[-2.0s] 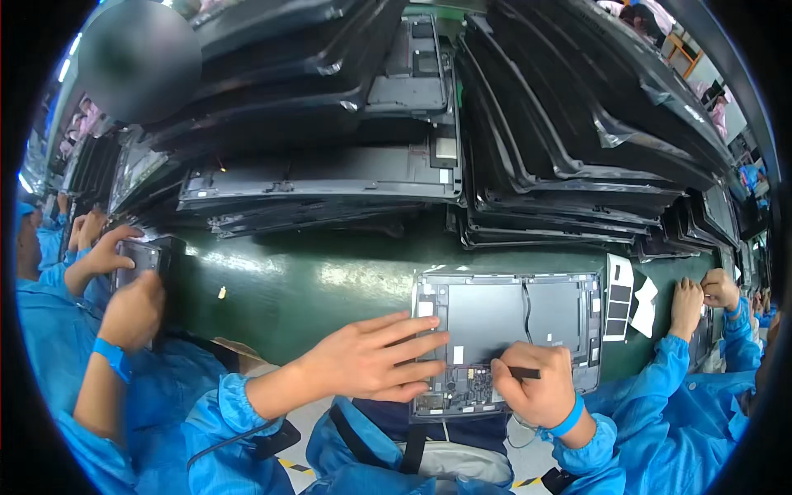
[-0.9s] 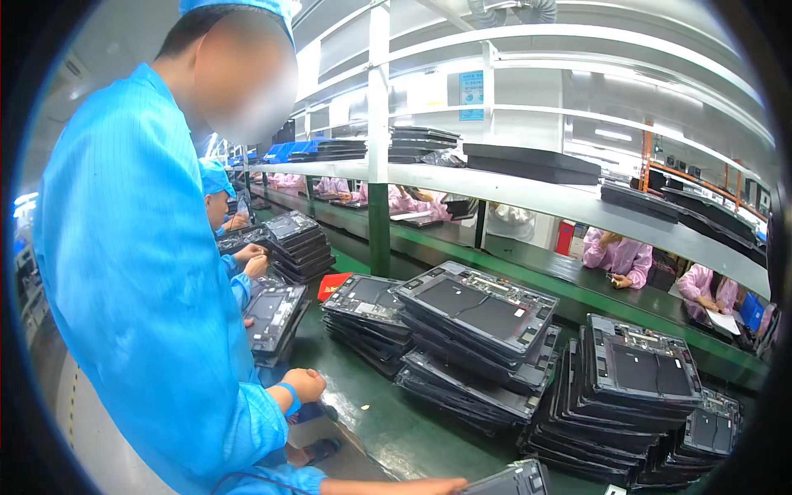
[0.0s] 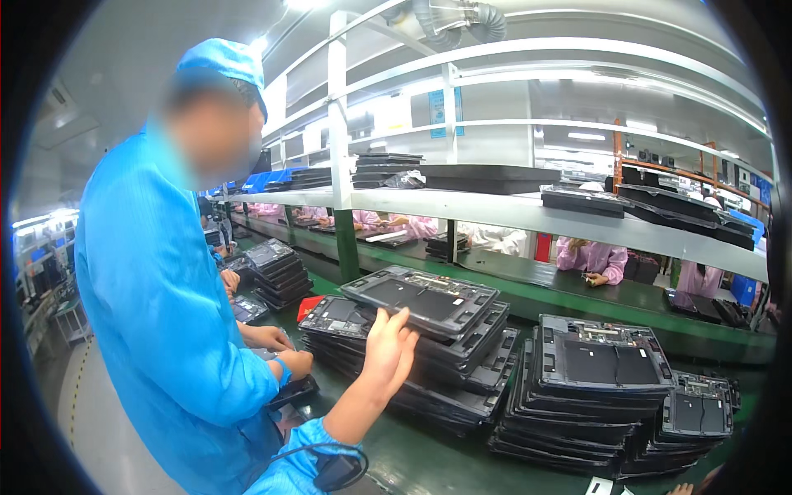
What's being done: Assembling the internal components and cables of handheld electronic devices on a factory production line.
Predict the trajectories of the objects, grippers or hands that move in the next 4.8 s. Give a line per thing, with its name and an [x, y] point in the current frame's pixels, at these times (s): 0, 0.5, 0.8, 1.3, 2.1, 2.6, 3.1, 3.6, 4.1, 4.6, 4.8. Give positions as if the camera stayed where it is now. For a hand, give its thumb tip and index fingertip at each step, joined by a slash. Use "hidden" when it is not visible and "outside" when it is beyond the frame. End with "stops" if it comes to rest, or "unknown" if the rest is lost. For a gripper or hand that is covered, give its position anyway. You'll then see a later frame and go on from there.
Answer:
open gray tablet chassis: [603, 355] [603, 355] [603, 355] [603, 374] outside outside outside outside outside outside outside
black plastic pry tool: hidden hidden hidden [599, 422] outside outside outside outside outside outside outside
left hand: [406, 312]/[400, 294] [388, 323]/[395, 317] [519, 418]/[540, 366] [595, 331]/[564, 330] [396, 493]/[415, 475] outside/[415, 475] outside outside outside outside outside
right hand: outside outside outside [590, 415]/[567, 435] outside outside outside outside outside outside outside

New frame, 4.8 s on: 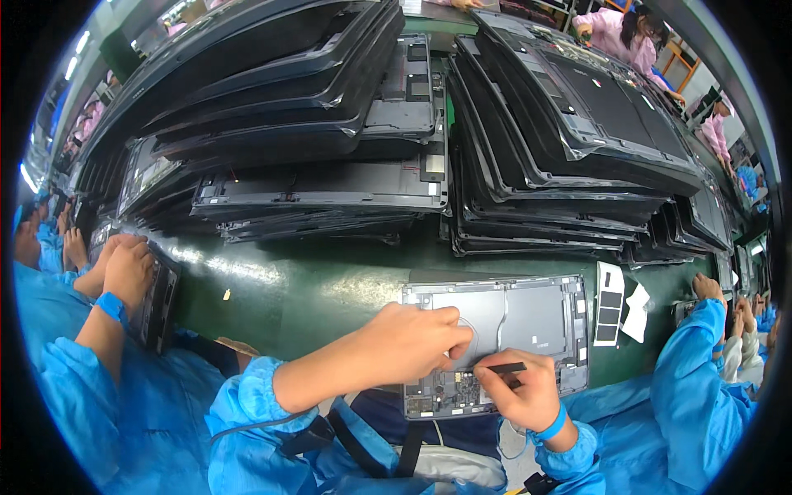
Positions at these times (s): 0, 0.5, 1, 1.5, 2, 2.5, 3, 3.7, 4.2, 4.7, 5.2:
open gray tablet chassis: [497, 344] [501, 345] [496, 343] [499, 343] [498, 345] [500, 346] [500, 346] [488, 356] [483, 338] [482, 334] [481, 332]
black plastic pry tool: [504, 368] [498, 371] [497, 371] [499, 372] [496, 374] [498, 372] [498, 374] [504, 334] [479, 319] [461, 306] [464, 311]
left hand: [445, 366]/[450, 350] [428, 381]/[446, 358] [399, 391]/[414, 377] [394, 377]/[416, 371] [399, 383]/[416, 374] [401, 377]/[412, 368] [402, 381]/[418, 372] [404, 330]/[415, 319] [412, 328]/[424, 316] stops
right hand: [480, 372]/[479, 370] [476, 375]/[477, 371] [476, 375]/[477, 370] [478, 377]/[478, 371] [475, 378]/[476, 372] [476, 376]/[476, 370] [476, 377]/[478, 369] [477, 341]/[475, 336] [457, 329]/[457, 319] [445, 319]/[439, 309] [447, 321]/[443, 312]

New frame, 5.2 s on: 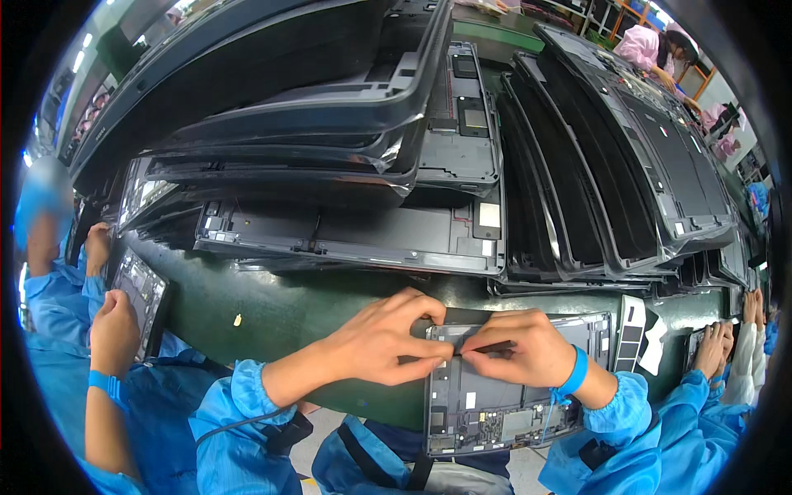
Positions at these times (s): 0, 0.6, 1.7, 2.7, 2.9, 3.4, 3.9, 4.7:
black plastic pry tool: [491, 349] [504, 346] [496, 334] [504, 358] [503, 362] [512, 367] [502, 380] [492, 410]
right hand: [473, 358]/[469, 349] [481, 358]/[482, 351] [475, 347]/[477, 346] [477, 361]/[488, 362] [473, 362]/[484, 367] [482, 363]/[490, 368] [473, 375]/[490, 379] [473, 389]/[485, 399]

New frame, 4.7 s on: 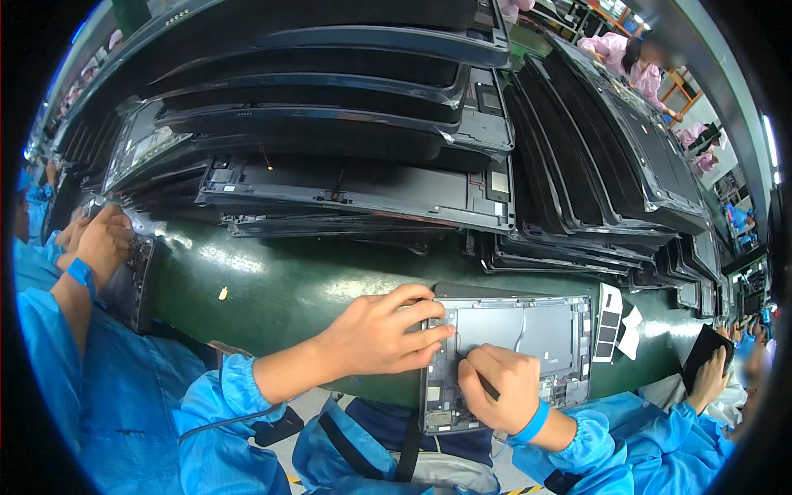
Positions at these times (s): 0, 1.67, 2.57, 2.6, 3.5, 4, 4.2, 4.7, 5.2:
black plastic pry tool: [485, 385] [496, 323] [501, 329] [502, 332] [494, 376] [489, 384] [489, 387] [508, 384] [499, 388]
left hand: [430, 342]/[447, 331] [432, 342]/[442, 334] [429, 341]/[440, 334] [429, 341]/[440, 334] [434, 338]/[443, 326] [441, 375]/[458, 345] [441, 376]/[457, 347] [438, 387]/[454, 363] [436, 393]/[452, 373]
right hand: [466, 364]/[477, 375] [475, 336]/[466, 328] [476, 335]/[474, 330] [476, 337]/[475, 331] [468, 363]/[473, 364] [465, 372]/[472, 371] [465, 375]/[471, 375] [482, 375]/[486, 369] [470, 387]/[472, 382]

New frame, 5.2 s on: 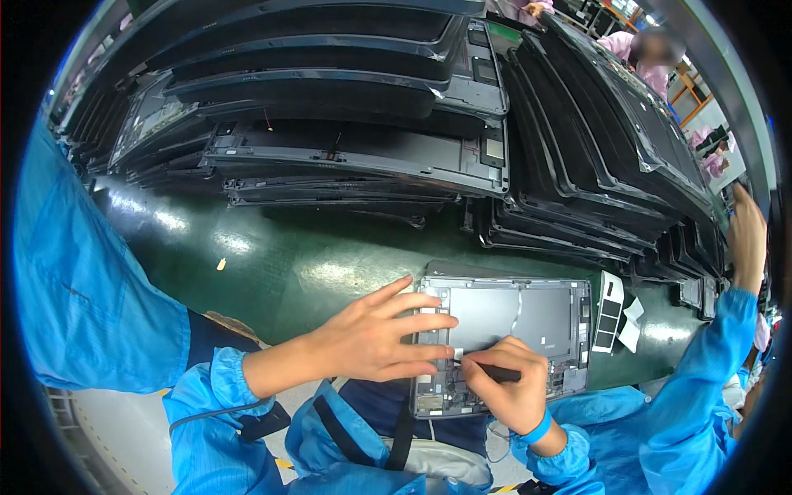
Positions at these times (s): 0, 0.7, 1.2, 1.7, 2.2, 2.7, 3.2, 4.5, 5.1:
open gray tablet chassis: [502, 345] [503, 346] [503, 346] [505, 344] [503, 349] [508, 341] [487, 327] [107, 209] outside
black plastic pry tool: [495, 371] [490, 383] [521, 386] [520, 378] [521, 381] [558, 385] hidden hidden hidden
left hand: [430, 373]/[447, 353] [430, 383]/[446, 359] [425, 391]/[446, 369] [418, 387]/[440, 371] [420, 387]/[435, 372] [409, 358]/[433, 348] [492, 315]/[468, 274] [45, 281]/[78, 226] outside
right hand: [465, 369]/[467, 364] [463, 377]/[469, 373] [492, 382]/[497, 377] [492, 375]/[496, 371] [493, 378]/[498, 374] [537, 372]/[538, 376] [544, 367]/[546, 368] [526, 341]/[515, 349] [518, 355]/[509, 361]

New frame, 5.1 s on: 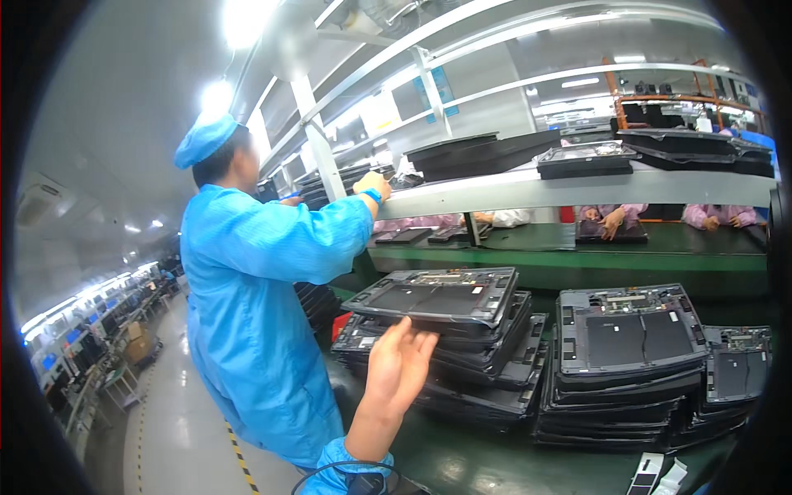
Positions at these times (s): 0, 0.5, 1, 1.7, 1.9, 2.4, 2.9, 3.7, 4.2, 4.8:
open gray tablet chassis: [631, 330] [631, 330] [631, 330] [631, 330] [631, 330] [631, 330] [631, 330] [635, 324] [585, 478] outside
black plastic pry tool: hidden hidden hidden hidden hidden hidden hidden [719, 362] hidden [606, 489]
left hand: [404, 318]/[415, 307] [409, 320]/[418, 341] [474, 411]/[465, 416] [482, 453]/[474, 456] [488, 459]/[482, 460] [488, 463]/[484, 462] [488, 479]/[488, 444] [567, 378]/[549, 327] [378, 458]/[384, 448] outside
right hand: outside outside outside outside outside outside outside [703, 348]/[704, 356] unknown

